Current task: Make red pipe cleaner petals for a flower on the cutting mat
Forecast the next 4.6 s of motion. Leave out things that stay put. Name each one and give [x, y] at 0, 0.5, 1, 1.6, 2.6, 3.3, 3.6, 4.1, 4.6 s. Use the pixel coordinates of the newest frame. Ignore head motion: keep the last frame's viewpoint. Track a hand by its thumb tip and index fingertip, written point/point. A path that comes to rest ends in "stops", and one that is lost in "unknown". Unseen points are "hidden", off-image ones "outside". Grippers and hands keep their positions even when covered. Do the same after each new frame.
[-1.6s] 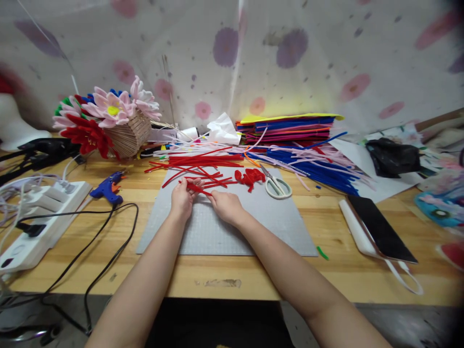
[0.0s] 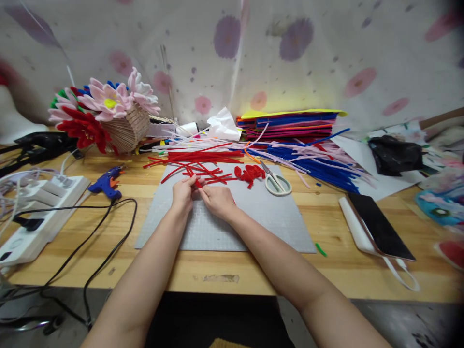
red pipe cleaner petal: [198, 185] [195, 181] [197, 181] [189, 188] [200, 188] [182, 184] [193, 191] [202, 191] [209, 194]
red pipe cleaner petal: hidden hidden [231, 199] [231, 199] [231, 199] [232, 203] [232, 204] [222, 194] [219, 191]
left hand: [163, 173]/[166, 175] [152, 168]/[155, 169] [157, 168]/[160, 168] [151, 172]/[154, 172] [169, 177]/[166, 181] [141, 172]/[143, 173] [156, 175]/[156, 177] [174, 182]/[174, 181] [181, 187]/[179, 181]
right hand: [167, 187]/[170, 194] [169, 189]/[171, 194] [169, 188]/[171, 189] [160, 195]/[163, 202] [167, 188]/[167, 199] [174, 192]/[179, 203] [195, 190]/[202, 189] [189, 185]/[187, 178] [189, 183]/[187, 176]

